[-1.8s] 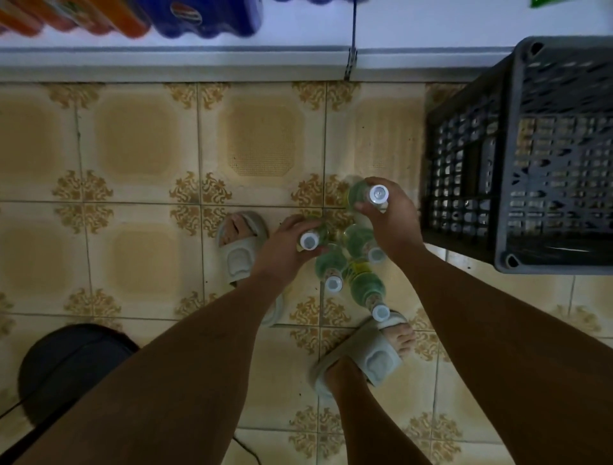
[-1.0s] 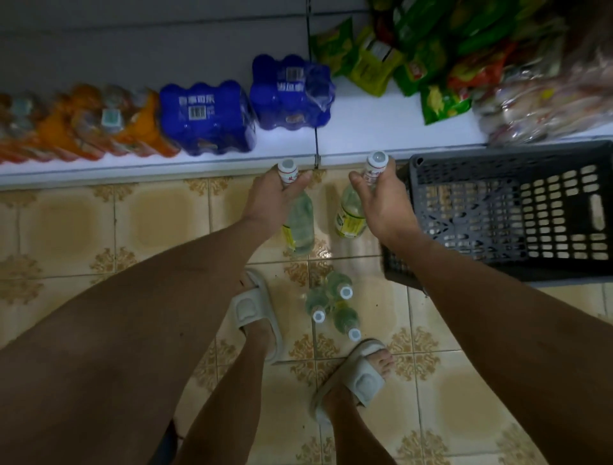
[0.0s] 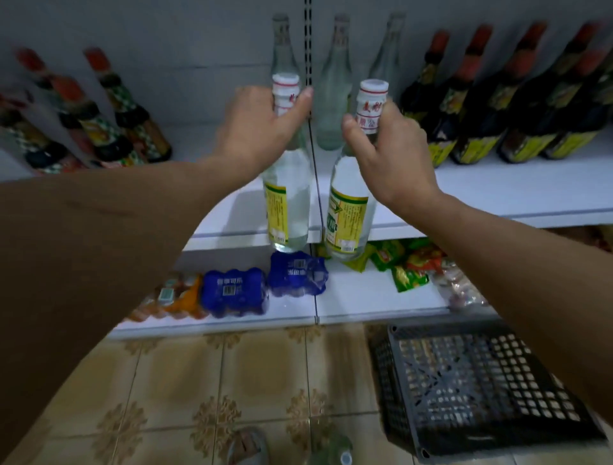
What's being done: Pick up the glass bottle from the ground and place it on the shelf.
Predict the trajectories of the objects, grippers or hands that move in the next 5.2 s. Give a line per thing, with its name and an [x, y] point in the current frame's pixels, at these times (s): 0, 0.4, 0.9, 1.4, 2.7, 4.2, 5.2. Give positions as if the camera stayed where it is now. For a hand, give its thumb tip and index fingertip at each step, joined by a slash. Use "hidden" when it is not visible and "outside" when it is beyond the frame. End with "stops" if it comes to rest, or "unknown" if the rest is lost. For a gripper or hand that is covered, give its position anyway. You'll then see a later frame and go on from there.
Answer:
clear glass bottle with yellow label: [287, 177] [284, 154] [283, 145] [286, 143] [287, 113] hidden hidden
clear glass bottle with yellow label: [352, 182] [344, 153] [340, 146] [344, 145] [337, 116] hidden hidden
left hand: [307, 90]/[282, 134] [300, 75]/[283, 99] [298, 91]/[284, 103] [310, 139]/[288, 122] [315, 108]/[288, 94] outside/[317, 457] outside/[327, 457]
right hand: [349, 114]/[363, 125] [346, 96]/[366, 104] [334, 100]/[356, 101] [324, 154]/[352, 119] [324, 128]/[352, 83] [364, 452]/[357, 423] [335, 459]/[338, 428]

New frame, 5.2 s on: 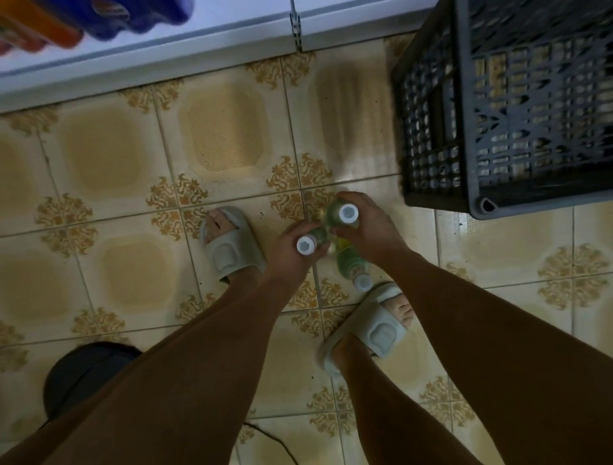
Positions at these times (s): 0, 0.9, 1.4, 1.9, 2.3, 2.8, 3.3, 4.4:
clear glass bottle with yellow label: [312, 240] outside hidden hidden hidden hidden hidden hidden
clear glass bottle with yellow label: [341, 214] outside hidden hidden hidden hidden hidden hidden
left hand: [328, 246]/[322, 229] outside unknown

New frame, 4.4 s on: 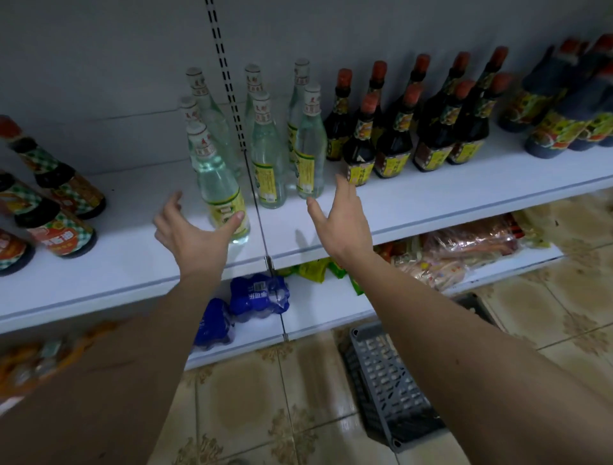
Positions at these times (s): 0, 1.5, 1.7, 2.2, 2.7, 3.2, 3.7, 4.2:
clear glass bottle with yellow label: hidden outside outside outside [286, 393] [280, 260] [286, 186] [283, 179]
left hand: [241, 214]/[186, 194] outside outside outside/[323, 438] [315, 347]/[292, 346] [296, 217]/[283, 191] [309, 174]/[277, 136] [303, 168]/[268, 133]
right hand: [312, 197]/[338, 176] outside outside [308, 429]/[315, 439] [270, 400]/[298, 364] [278, 276]/[292, 250] [272, 218]/[289, 185] [275, 211]/[285, 180]

